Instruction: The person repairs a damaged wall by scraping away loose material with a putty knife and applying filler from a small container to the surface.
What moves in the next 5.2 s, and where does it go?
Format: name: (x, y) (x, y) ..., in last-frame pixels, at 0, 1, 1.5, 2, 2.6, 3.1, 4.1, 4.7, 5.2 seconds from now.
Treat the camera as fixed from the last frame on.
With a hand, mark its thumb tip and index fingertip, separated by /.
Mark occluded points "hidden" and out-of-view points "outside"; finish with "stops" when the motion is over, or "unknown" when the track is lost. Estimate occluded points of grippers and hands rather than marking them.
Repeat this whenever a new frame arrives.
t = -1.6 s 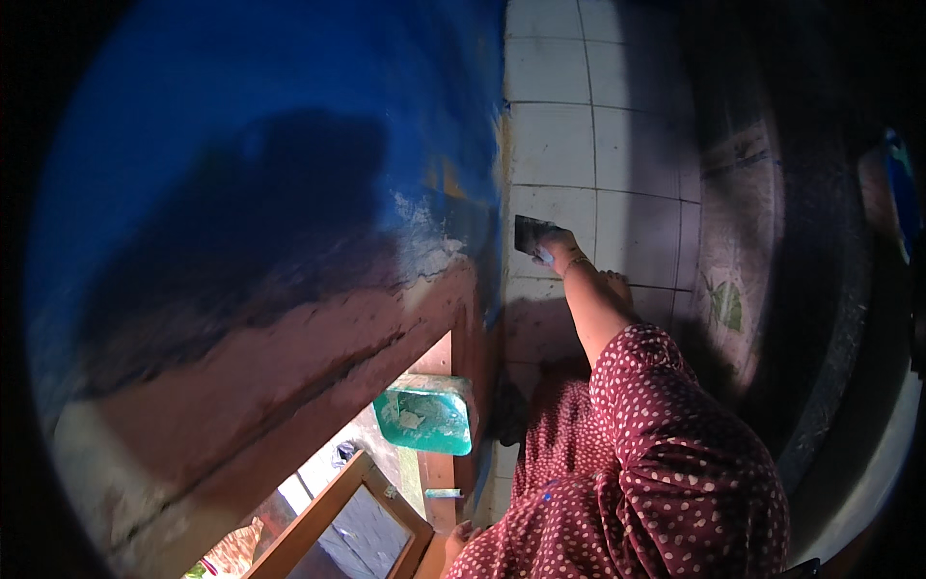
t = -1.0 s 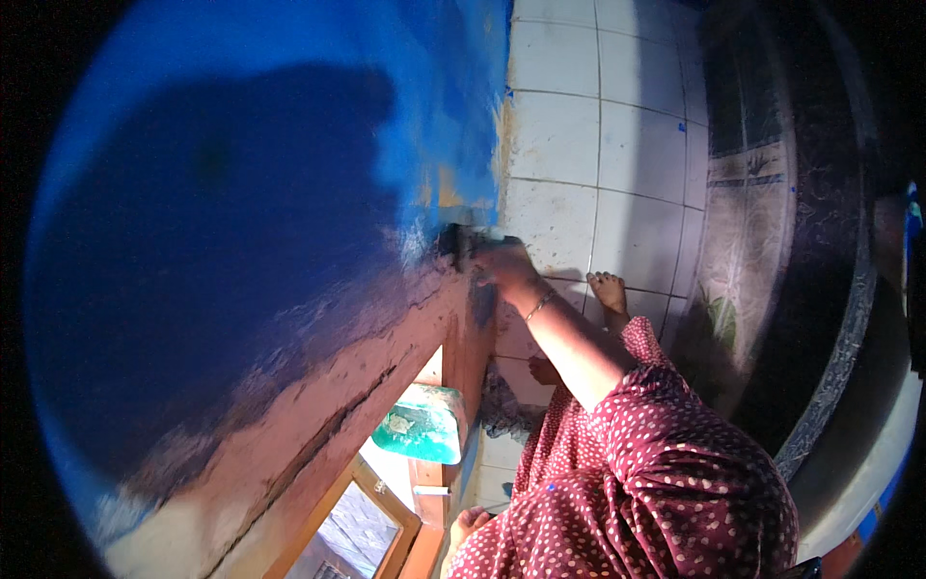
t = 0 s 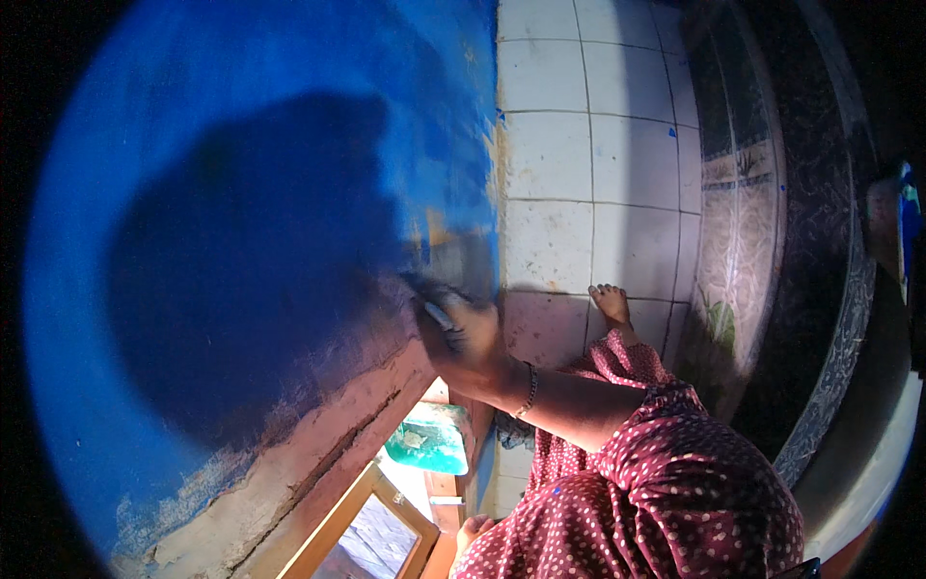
flat rectangular putty scraper: (428, 301) (447, 247) (481, 229) (482, 247) (614, 317) (500, 431) (416, 448) stops
left hand: (488, 523)/(483, 521) (506, 511)/(506, 514) (508, 491)/(507, 496) (502, 472)/(501, 477) (487, 514)/(488, 520) (461, 493)/(465, 492) (452, 467)/(460, 470) (459, 434)/(462, 429) (450, 435)/(455, 431)
right hand: (422, 307)/(406, 270) (449, 252)/(450, 245) (474, 234)/(475, 228) (480, 243)/(479, 239) (617, 311)/(611, 305) (517, 419)/(510, 411) (534, 397)/(552, 388) (492, 421)/(495, 407) (489, 426)/(493, 420)

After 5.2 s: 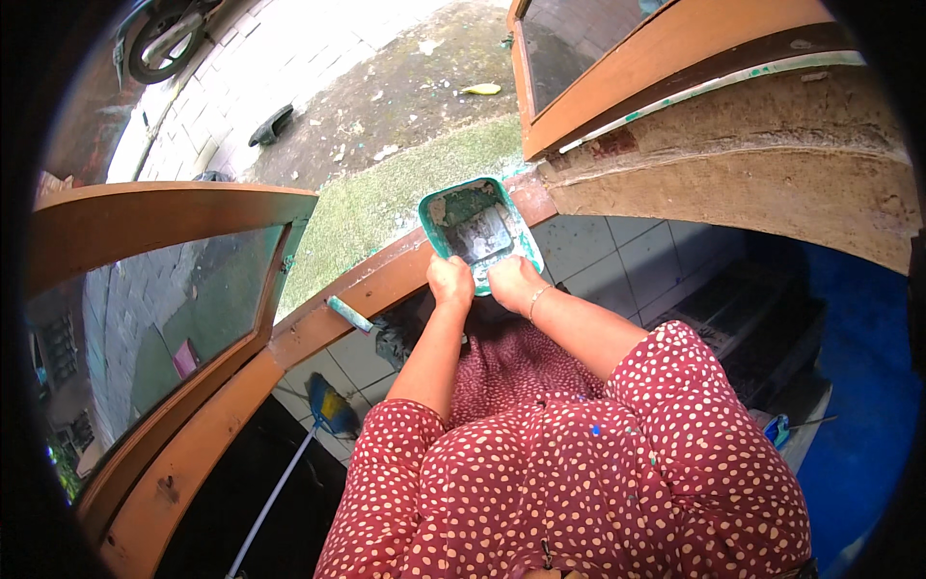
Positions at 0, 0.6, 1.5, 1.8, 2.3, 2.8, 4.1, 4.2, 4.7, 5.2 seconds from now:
green plastic filler container: (479, 233) (482, 235) (476, 225) (462, 219) (462, 218) (451, 217) (497, 242) stops
left hand: (451, 256)/(449, 258) (449, 256)/(445, 256) (446, 252)/(441, 246) (438, 250)/(431, 243) (437, 248)/(431, 240) (430, 247)/(422, 236) unknown
right hand: (501, 285)/(505, 284) (501, 283)/(503, 280) (468, 291)/(470, 289) (463, 283)/(463, 273) (459, 286)/(459, 275) (454, 273)/(458, 257) (647, 274)/(645, 272) (653, 272)/(649, 273) (639, 295)/(637, 279) (720, 296)/(726, 278)

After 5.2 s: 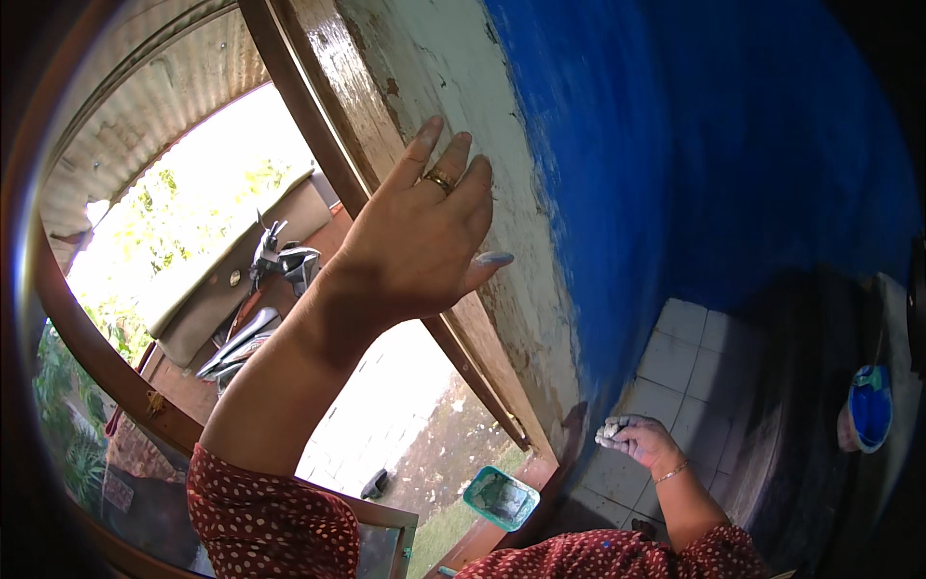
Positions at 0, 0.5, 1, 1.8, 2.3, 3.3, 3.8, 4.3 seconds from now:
left hand: (491, 255)/(482, 190) (472, 177)/(459, 97) (436, 169)/(429, 91) (447, 168)/(447, 103) (420, 171)/(404, 107) (425, 175)/(434, 105) stops
right hand: (620, 435)/(613, 425) (567, 270)/(569, 244) (491, 200)/(492, 170) (451, 312)/(453, 230) (541, 281)/(539, 232) (436, 290)/(464, 198) (521, 350)/(534, 289) (471, 284)/(491, 211)

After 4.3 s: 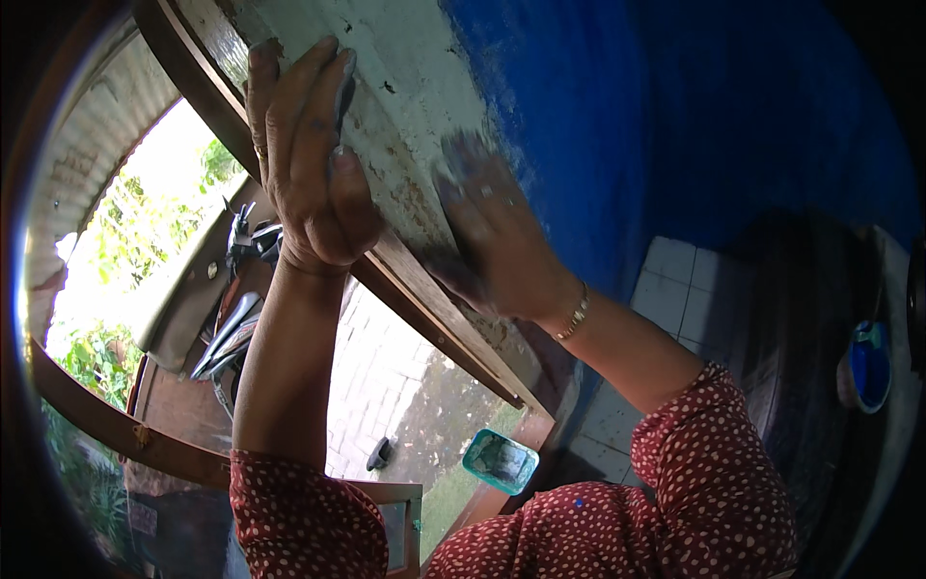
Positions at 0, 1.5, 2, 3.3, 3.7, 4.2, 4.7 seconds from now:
left hand: (342, 143)/(348, 55) (319, 168)/(282, 67) (327, 161)/(287, 63) (335, 168)/(272, 90) (340, 170)/(268, 91) (349, 171)/(279, 92) (345, 171)/(284, 94)
right hand: (426, 262)/(439, 173) (335, 157)/(334, 59) outside outside outside unknown

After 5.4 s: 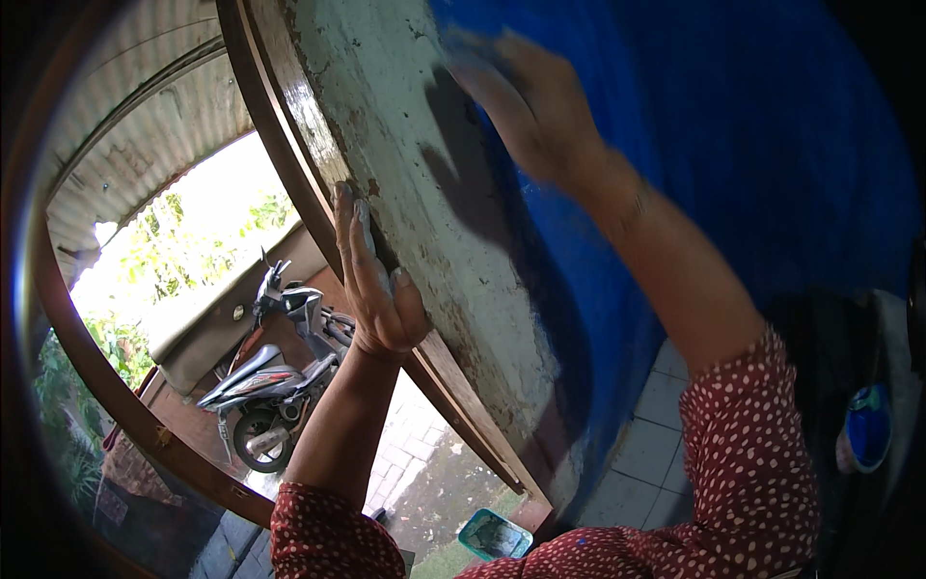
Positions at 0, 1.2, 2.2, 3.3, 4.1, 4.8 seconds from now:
left hand: (394, 268)/(358, 199) (402, 257)/(337, 190) (402, 244)/(342, 172) (405, 236)/(343, 175) (401, 227)/(341, 168) unknown
right hand: (450, 88)/(444, 57) (481, 279)/(489, 197) (510, 373)/(539, 302) (535, 427)/(558, 403) (488, 425)/(529, 390) (539, 478)/(548, 467)

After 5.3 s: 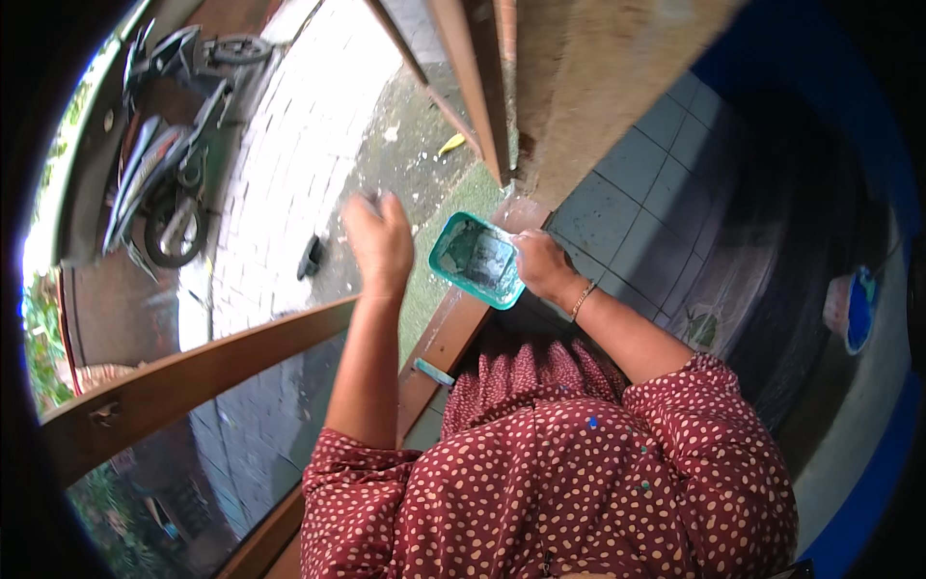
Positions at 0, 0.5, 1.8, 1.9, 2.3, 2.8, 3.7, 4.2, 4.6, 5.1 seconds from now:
green plastic filler container: (479, 261) (494, 260) (493, 254) (494, 254) (494, 253) (493, 253) (495, 256) (503, 258) (502, 260) (495, 252)
left hand: (390, 196)/(376, 199) (486, 288)/(481, 283) (471, 274)/(458, 259) (471, 273)/(460, 260) (470, 269)/(461, 261) (472, 270)/(462, 264) (473, 271)/(460, 261) (478, 270)/(462, 257) (479, 270)/(460, 253) (478, 281)/(460, 248)
right hand: (518, 248)/(514, 247) (517, 282)/(523, 278) (517, 300)/(531, 284) (518, 305)/(532, 283) (534, 288)/(536, 284) (510, 305)/(495, 298) (503, 299)/(494, 246) (500, 272)/(505, 264) (497, 254)/(497, 243) (476, 266)/(477, 245)

